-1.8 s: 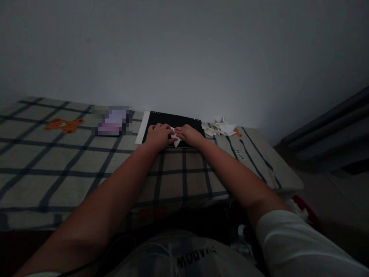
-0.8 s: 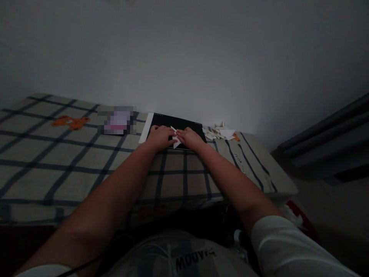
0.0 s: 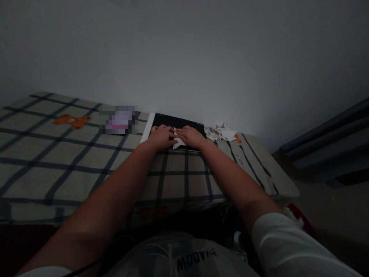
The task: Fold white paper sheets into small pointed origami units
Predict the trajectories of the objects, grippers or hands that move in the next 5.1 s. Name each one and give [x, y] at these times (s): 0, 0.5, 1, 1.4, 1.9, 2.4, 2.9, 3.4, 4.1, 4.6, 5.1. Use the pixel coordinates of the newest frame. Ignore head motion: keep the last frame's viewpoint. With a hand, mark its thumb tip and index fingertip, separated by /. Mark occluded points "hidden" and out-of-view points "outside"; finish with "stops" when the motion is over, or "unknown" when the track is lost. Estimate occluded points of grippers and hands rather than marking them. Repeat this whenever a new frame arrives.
folded white paper: [179, 140] [179, 140] [180, 139] [181, 139] [183, 135] [185, 136] [184, 134] [185, 136] [184, 132] [186, 131] [183, 133]
left hand: [177, 141]/[177, 139] [177, 141]/[177, 137] [177, 141]/[177, 138] [178, 142]/[179, 137] [179, 129]/[178, 128] [182, 127]/[180, 127] [182, 125]/[179, 125] [182, 128]/[179, 127] [180, 122]/[180, 123] [183, 124]/[183, 122] [182, 125]/[181, 125]
right hand: [178, 137]/[174, 134] [180, 138]/[175, 135] [181, 135]/[176, 133] [183, 134]/[180, 123] [183, 128]/[187, 115] [183, 131]/[183, 132] [181, 128]/[182, 131] [181, 130]/[181, 132] [183, 128]/[182, 129] stops

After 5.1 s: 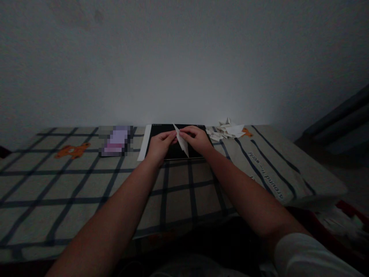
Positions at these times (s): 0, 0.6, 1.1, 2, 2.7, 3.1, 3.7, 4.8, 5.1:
folded white paper: [182, 141] [184, 143] [184, 149] [185, 150] [187, 150] [183, 146] [181, 142] stops
left hand: [178, 133]/[178, 132] [180, 138]/[180, 138] [179, 140]/[180, 141] [181, 144]/[185, 136] [181, 144]/[186, 136] [177, 142]/[180, 132] [176, 134]/[176, 128] [179, 138]/[178, 130] [177, 133]/[175, 137]
right hand: [180, 134]/[178, 134] [182, 138]/[176, 130] [183, 139]/[180, 139] [183, 141]/[185, 143] [184, 140]/[183, 143] [182, 137]/[180, 138] [180, 137]/[182, 136] [181, 135]/[182, 136] [180, 135]/[182, 133]

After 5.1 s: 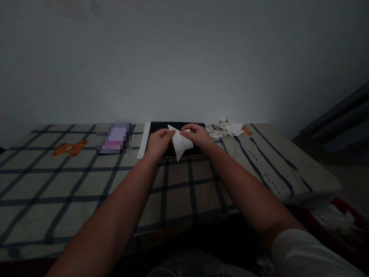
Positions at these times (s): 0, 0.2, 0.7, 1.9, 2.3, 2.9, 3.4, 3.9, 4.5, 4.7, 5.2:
folded white paper: [180, 142] [178, 138] [179, 130] [182, 137] [183, 141] [180, 142] [180, 141] [182, 141] [187, 146] stops
left hand: [177, 130]/[175, 135] [172, 128]/[171, 133] [168, 124]/[172, 130] [170, 133]/[169, 127] [181, 148]/[183, 143] [176, 144]/[179, 143] [178, 146]/[179, 142] [181, 148]/[180, 147] [184, 149]/[184, 150] stops
right hand: [180, 133]/[181, 131] [177, 138]/[179, 132] [185, 134]/[184, 135] [186, 134]/[186, 137] [183, 140]/[188, 142] [181, 149]/[181, 142] [185, 142]/[184, 145] [188, 143]/[184, 141] [191, 144]/[187, 144] [190, 143]/[189, 145] [190, 140]/[188, 140]

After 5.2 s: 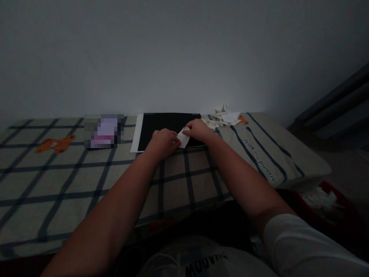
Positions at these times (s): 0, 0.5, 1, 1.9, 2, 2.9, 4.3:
folded white paper: [183, 138] [178, 137] stops
left hand: [179, 143]/[180, 143] [175, 138]/[172, 124] [176, 135]/[173, 120] [175, 137]/[180, 128] [175, 137]/[180, 127] [175, 134]/[178, 127] [172, 133]/[172, 122]
right hand: [186, 132]/[183, 132] [179, 130]/[177, 130] [179, 128]/[177, 129] [179, 127]/[178, 129] [179, 127]/[178, 128] [179, 128]/[178, 129] [180, 131]/[176, 124]

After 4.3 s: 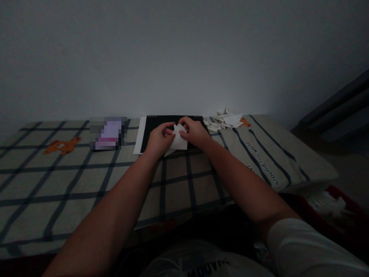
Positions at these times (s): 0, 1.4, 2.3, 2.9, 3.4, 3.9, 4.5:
left hand: [175, 135]/[174, 124] [170, 132]/[162, 123] [178, 144]/[181, 136] [184, 149]/[184, 138] stops
right hand: [182, 133]/[178, 127] [182, 133]/[178, 122] [184, 129]/[185, 131] [187, 128]/[185, 130] [188, 132]/[188, 134] [188, 133]/[184, 131] [188, 131]/[188, 133]

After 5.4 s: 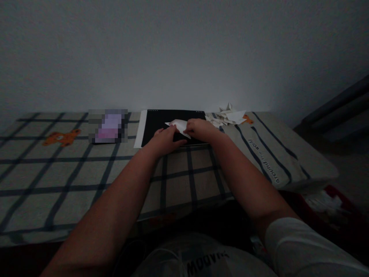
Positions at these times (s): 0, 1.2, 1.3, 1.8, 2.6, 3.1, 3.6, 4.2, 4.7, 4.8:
left hand: [185, 142]/[181, 132] [177, 138]/[180, 130] [177, 138]/[180, 131] stops
right hand: [187, 132]/[185, 134] [186, 135]/[186, 132] [187, 135]/[186, 132] [183, 136]/[185, 134] [178, 132]/[186, 132] [192, 117]/[186, 116] [182, 130]/[178, 128] [181, 133]/[177, 127] [184, 124]/[179, 122] [184, 124]/[178, 123]

